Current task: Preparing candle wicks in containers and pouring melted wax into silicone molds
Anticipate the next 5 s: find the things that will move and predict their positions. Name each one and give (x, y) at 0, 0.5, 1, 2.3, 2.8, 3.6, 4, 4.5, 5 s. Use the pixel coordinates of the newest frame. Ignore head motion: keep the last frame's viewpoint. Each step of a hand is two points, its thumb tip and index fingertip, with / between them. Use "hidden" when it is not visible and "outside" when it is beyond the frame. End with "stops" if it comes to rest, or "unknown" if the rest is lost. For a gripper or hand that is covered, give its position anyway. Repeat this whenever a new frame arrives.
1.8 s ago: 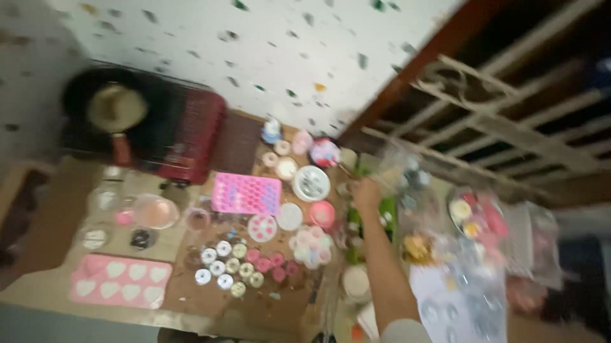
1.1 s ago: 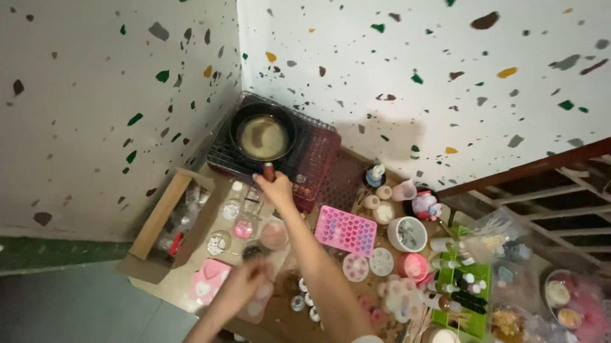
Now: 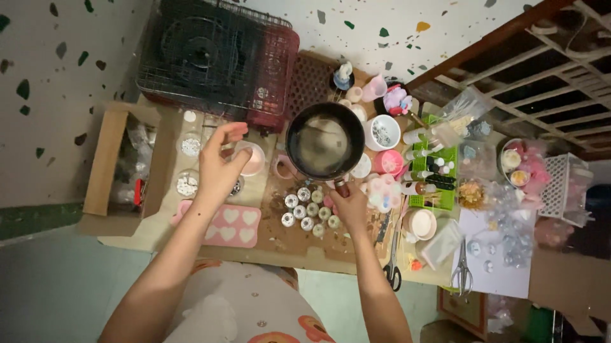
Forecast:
black saucepan with wooden handle: (325, 142) (316, 144) (318, 143) (198, 37) stops
short white wick: (227, 147) (221, 155) (219, 159) hidden hidden hidden hidden hidden hidden
thin stirring stick: hidden hidden hidden hidden (297, 174) (290, 160) stops
left hand: (249, 153)/(244, 127) (241, 161)/(236, 136) (237, 164)/(231, 139) (221, 201)/(222, 181) (266, 179)/(267, 165) (280, 159)/(281, 158) stops
right hand: (330, 193)/(336, 195) (324, 193)/(332, 195) (323, 193)/(328, 195) (212, 86)/(215, 99) (292, 190)/(303, 173) (288, 172)/(284, 165) (289, 171)/(286, 167) (289, 171)/(287, 169) (290, 172)/(290, 172)

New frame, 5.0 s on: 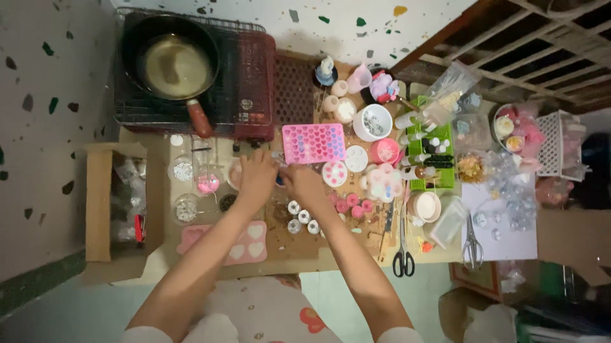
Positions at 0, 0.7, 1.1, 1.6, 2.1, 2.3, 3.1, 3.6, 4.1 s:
left hand: (273, 172)/(274, 171) (272, 170)/(274, 172) (269, 170)/(270, 169) (267, 172)/(271, 169) (269, 171)/(269, 170) (268, 169)/(268, 169) (265, 170)/(267, 166) (265, 172)/(267, 163) (265, 170)/(266, 161)

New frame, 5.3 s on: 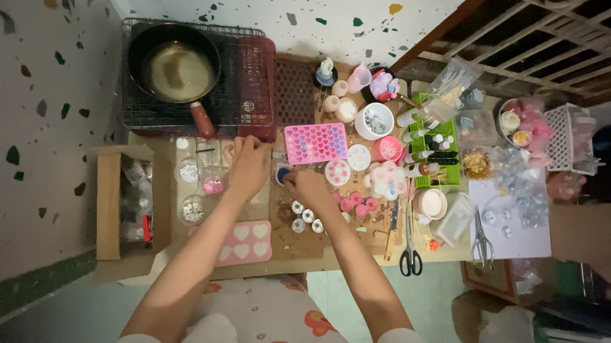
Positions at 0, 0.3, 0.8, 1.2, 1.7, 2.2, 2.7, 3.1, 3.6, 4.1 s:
small translucent pouring cup: (284, 174) (284, 174) (284, 174) (284, 174) (284, 174) (284, 174) (285, 174) (304, 178) (341, 245) (331, 245)
left hand: (264, 158)/(269, 152) (259, 156)/(267, 147) (257, 151)/(266, 139) (255, 150)/(266, 138) (249, 151)/(262, 132) (242, 166)/(255, 144) (271, 231)/(275, 215) (279, 223)/(281, 212) (286, 215)/(290, 206) (288, 210)/(293, 201)
right hand: (286, 180)/(289, 181) (286, 179)/(286, 180) (290, 182)/(289, 182) (290, 182)/(290, 181) (303, 204)/(297, 194) (268, 205)/(277, 179) (281, 182)/(287, 175) (298, 186)/(309, 181) (334, 250)/(344, 250) (325, 251)/(336, 251)

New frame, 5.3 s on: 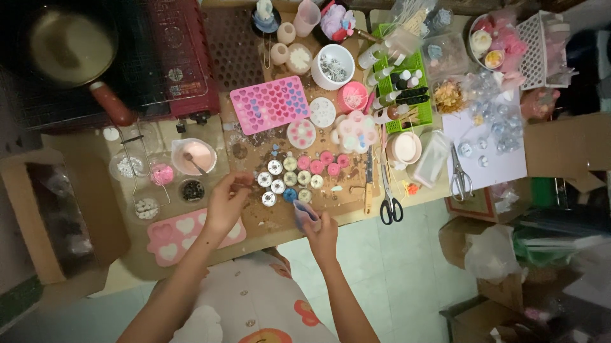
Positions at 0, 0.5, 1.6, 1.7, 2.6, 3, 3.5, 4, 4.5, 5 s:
small translucent pouring cup: (306, 214) (310, 192) (299, 178) (299, 178) (304, 194) (300, 195) (245, 149) stops
small metal spoon: (194, 162) (194, 162) (194, 162) (194, 162) (194, 162) (194, 162) (194, 162) (194, 162) (264, 175) (295, 170)
short white wick: hidden hidden hidden hidden hidden hidden hidden (209, 220) (197, 226) (212, 218)
left hand: (245, 189)/(252, 179) (245, 190)/(250, 179) (243, 189)/(250, 178) (245, 190)/(251, 178) (243, 193)/(249, 181) (244, 198)/(249, 186) (223, 219)/(229, 207) (211, 225)/(216, 214) (201, 234)/(208, 219) (214, 227)/(222, 215)
right hand: (303, 220)/(313, 218) (307, 198)/(317, 194) (300, 186)/(310, 182) (298, 186)/(308, 181) (304, 201)/(313, 193) (298, 201)/(308, 194) (239, 157)/(252, 148) (198, 191)/(213, 164) (277, 182)/(274, 173) (320, 185)/(316, 181)

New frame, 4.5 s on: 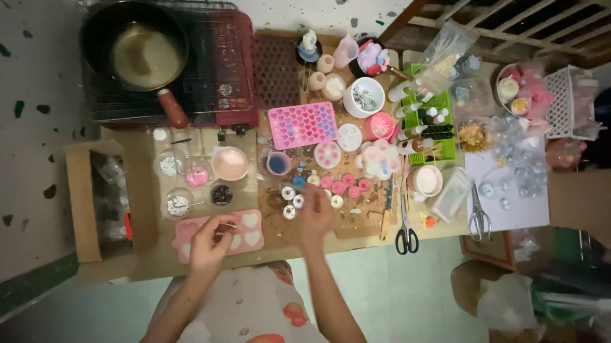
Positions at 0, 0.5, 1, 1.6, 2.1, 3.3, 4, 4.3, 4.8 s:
small metal spoon: (294, 188) (321, 187) (320, 188) (319, 192) (320, 196) (319, 190) (319, 197) (324, 211) (325, 212)
short white wick: (227, 227) (242, 221) stops
left hand: (229, 235)/(238, 222) (243, 230)/(252, 220) (243, 231)/(253, 220) (243, 231)/(253, 220) (241, 231)/(250, 220) (245, 228)/(254, 218) stops
right hand: (305, 195)/(305, 187) (343, 204)/(340, 200) (340, 202)/(337, 198) (341, 201)/(337, 199) (341, 203)/(337, 202) (340, 199)/(337, 197) (341, 203)/(338, 200) (344, 213)/(341, 211) (344, 219)/(342, 216)

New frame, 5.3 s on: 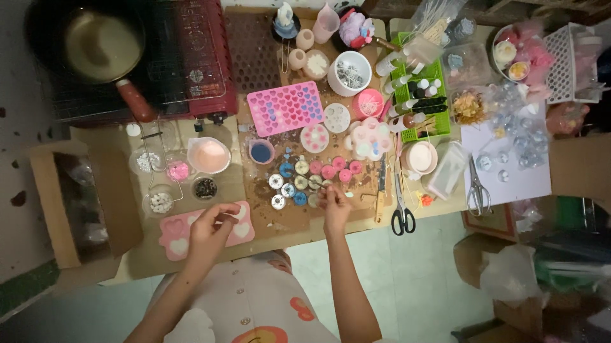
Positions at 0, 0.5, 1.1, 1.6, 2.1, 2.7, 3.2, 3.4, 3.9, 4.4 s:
small translucent pouring cup: (261, 152) (261, 152) (261, 152) (261, 152) (261, 152) (261, 151) (290, 156) (317, 180) (311, 202) (309, 203)
small metal spoon: (306, 180) (309, 184) (312, 195) (309, 203) (247, 167) (209, 160) stops
short white wick: (229, 215) (228, 217) (229, 217) (230, 219) (230, 221) (214, 221) (213, 216) (222, 211) (227, 211) (226, 214)
left hand: (229, 221)/(238, 211) (229, 224)/(238, 212) (229, 223)/(237, 213) (229, 225)/(238, 215) (228, 228)/(236, 214) (217, 226)/(223, 213) (217, 222)/(223, 210) (223, 218)/(229, 205) (226, 219)/(235, 205) (225, 222)/(235, 208)
right hand: (331, 188)/(326, 185) (329, 187)/(324, 186) (334, 204)/(331, 203) (331, 212)/(328, 207) (279, 178)/(276, 178) (251, 163)/(268, 140) (274, 163)/(290, 147) (303, 190)/(318, 170) (303, 214)/(311, 195) (306, 216)/(308, 197)

